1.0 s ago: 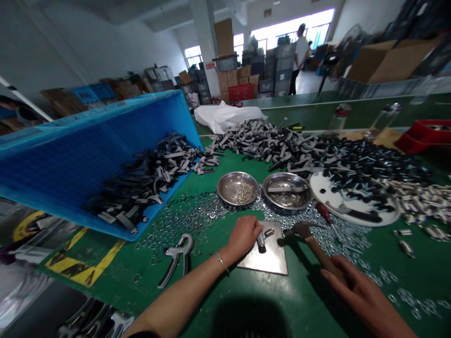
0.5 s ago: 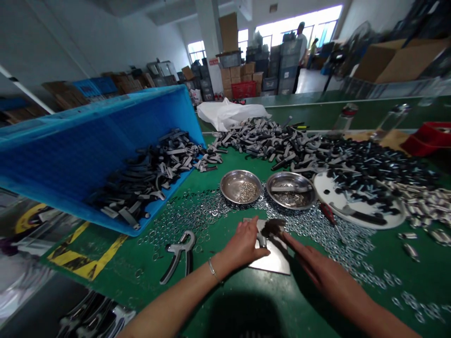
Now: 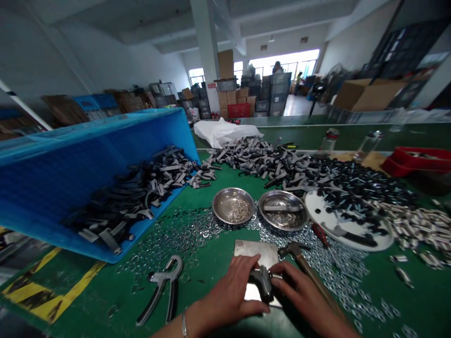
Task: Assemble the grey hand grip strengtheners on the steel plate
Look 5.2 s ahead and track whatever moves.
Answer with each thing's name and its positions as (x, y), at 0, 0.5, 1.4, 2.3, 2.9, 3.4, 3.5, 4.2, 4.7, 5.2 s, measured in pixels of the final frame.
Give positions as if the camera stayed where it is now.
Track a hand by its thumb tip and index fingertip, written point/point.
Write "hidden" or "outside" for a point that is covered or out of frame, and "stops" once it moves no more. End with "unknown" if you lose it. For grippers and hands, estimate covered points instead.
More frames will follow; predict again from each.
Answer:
claw hammer with wooden handle: (313, 277) (313, 277) (313, 277) (313, 277) (313, 277) (313, 277) (313, 277) (311, 275) (309, 273) (298, 279)
grey hand grip strengthener with spring: (262, 282) (257, 276) (257, 308) (262, 316) (258, 272) (258, 272) (258, 272) (262, 270) (265, 272) (263, 274)
long curved grey grip handle: (282, 207) (292, 205) (235, 318) (252, 320) hidden hidden hidden hidden hidden hidden
left hand: (268, 308)/(261, 256) (287, 210)/(291, 203) (240, 288)/(249, 295) outside/(259, 304) (269, 237)/(263, 234) unknown
right hand: (272, 277)/(269, 276) (275, 269)/(272, 267) (258, 298)/(260, 301) (259, 327)/(251, 319) (291, 218)/(290, 221) (284, 212)/(282, 211) (285, 210)/(283, 207) (274, 254)/(276, 260) (297, 269)/(301, 264) (301, 283)/(302, 284)

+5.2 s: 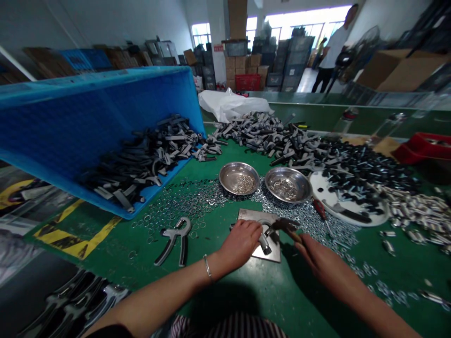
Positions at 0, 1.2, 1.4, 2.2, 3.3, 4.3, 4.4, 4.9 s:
claw hammer with wooden handle: (299, 240) (318, 255) stops
red-handled screwdriver: (322, 213) (329, 206) (302, 212) (258, 206) hidden (284, 215) stops
left hand: (261, 243)/(265, 231) (256, 243)/(253, 229) (255, 239)/(252, 226) (256, 239)/(251, 227) (238, 181)/(239, 181) (256, 226)/(254, 227) stops
right hand: (299, 244)/(299, 246) (324, 212)/(329, 215) (298, 210)/(297, 215) (254, 210)/(257, 213) (245, 185)/(246, 183) (262, 232)/(258, 234) (265, 235)/(258, 233) (276, 244)/(259, 231)

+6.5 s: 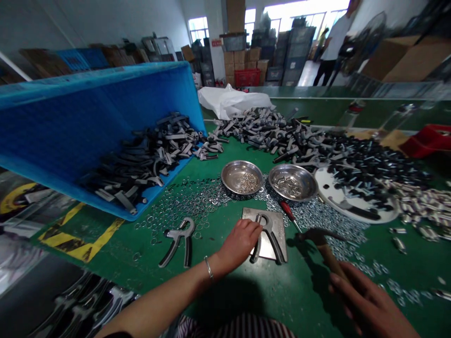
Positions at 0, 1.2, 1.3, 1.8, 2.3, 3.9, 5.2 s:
claw hammer with wooden handle: (333, 265) (299, 240) (300, 242) (299, 242) (300, 240) (338, 228) (338, 228)
red-handled screwdriver: (290, 215) (290, 215) (290, 215) (290, 215) (290, 215) (293, 206) (264, 224)
left hand: (259, 236)/(263, 228) (257, 210)/(257, 214) (257, 210)/(257, 213) (259, 214)/(256, 215) (257, 215)/(256, 211) (249, 186)/(247, 185) (259, 243)/(261, 242)
right hand: (332, 273)/(326, 263) (298, 245)/(293, 244) (299, 246)/(293, 248) (299, 247)/(293, 246) (301, 244)/(294, 247) (284, 212)/(288, 211) (258, 222)/(258, 221)

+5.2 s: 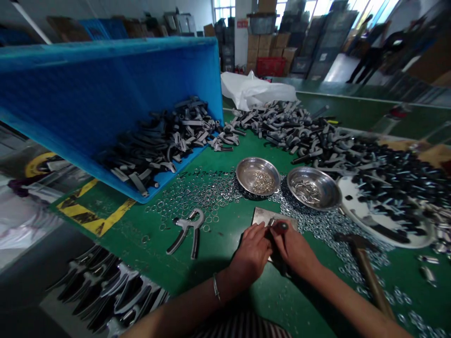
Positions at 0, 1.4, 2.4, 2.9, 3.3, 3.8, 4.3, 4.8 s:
claw hammer with wooden handle: (369, 274) (386, 278) (308, 242) (326, 262) (340, 279) (360, 301) stops
red-handled screwdriver: (279, 228) (299, 227) stops
grey hand grip strengthener with spring: (272, 239) (280, 240) (273, 242) (211, 228) (200, 226) (183, 227) stops
steel coil spring: hidden hidden hidden hidden hidden (441, 274) (345, 255) (315, 247)
left hand: (272, 247)/(273, 246) (268, 242)/(279, 234) (264, 232)/(261, 228) (203, 224)/(204, 219) (211, 209)/(214, 205) (245, 208)/(247, 209) (284, 209)/(285, 212) (260, 214)/(262, 214)
right hand: (274, 225)/(272, 224) (372, 287)/(376, 290) (312, 255)/(302, 240) unknown

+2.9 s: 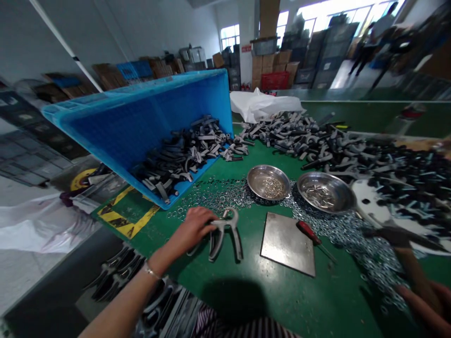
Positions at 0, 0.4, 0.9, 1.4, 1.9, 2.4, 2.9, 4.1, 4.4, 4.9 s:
claw hammer with wooden handle: (339, 261) (358, 280) (384, 305) stops
grey hand grip strengthener with spring: (226, 231) (216, 229) (201, 230) stops
steel coil spring: hidden hidden outside (360, 256) (331, 251) (335, 257) (311, 259) hidden (296, 240) (299, 257)
short grey and black grip handle: hidden hidden hidden hidden hidden hidden hidden (193, 168) (254, 227) (290, 278)
left hand: (219, 227)/(220, 222) (226, 213)/(229, 210) (257, 212)/(259, 214) (296, 214)/(297, 217) (272, 218)/(274, 218) (277, 239)/(281, 238) (301, 254)/(303, 250) (195, 171)/(195, 167) (252, 219)/(255, 208) (297, 286)/(296, 262)

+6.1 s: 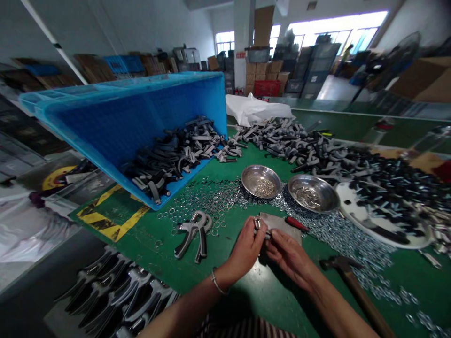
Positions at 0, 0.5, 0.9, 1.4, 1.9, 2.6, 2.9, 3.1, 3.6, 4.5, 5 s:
steel coil spring: (256, 223) (270, 229) (270, 220) (272, 216) (275, 227) (279, 238) (275, 241) (273, 242) (270, 243) (279, 254) (281, 244)
short grey and black grip handle: (261, 239) (277, 248) (276, 238) (282, 238) (282, 248) (281, 257) (278, 257) (274, 260) (273, 261) (283, 264) (287, 261)
black adjustment knob screw: hidden hidden (375, 209) (359, 201) (300, 247) (292, 260) (288, 262) (284, 268) (282, 263) (293, 261) (299, 260)
left hand: (264, 225)/(266, 227) (279, 235)/(280, 237) (283, 225)/(281, 234) (282, 218)/(284, 226) (287, 231)/(287, 236) (288, 247)/(285, 249) (283, 246)/(281, 250) (280, 250)/(278, 254) (277, 249)/(274, 252) (290, 249)/(287, 254) (289, 245)/(292, 249)
right hand: (273, 232)/(268, 236) (284, 259)/(275, 242) (359, 209)/(357, 206) (356, 204)/(354, 201) (306, 255)/(303, 244) (296, 253)/(295, 268) (290, 261)/(289, 282) (287, 261)/(281, 296) (281, 259)/(277, 279) unknown

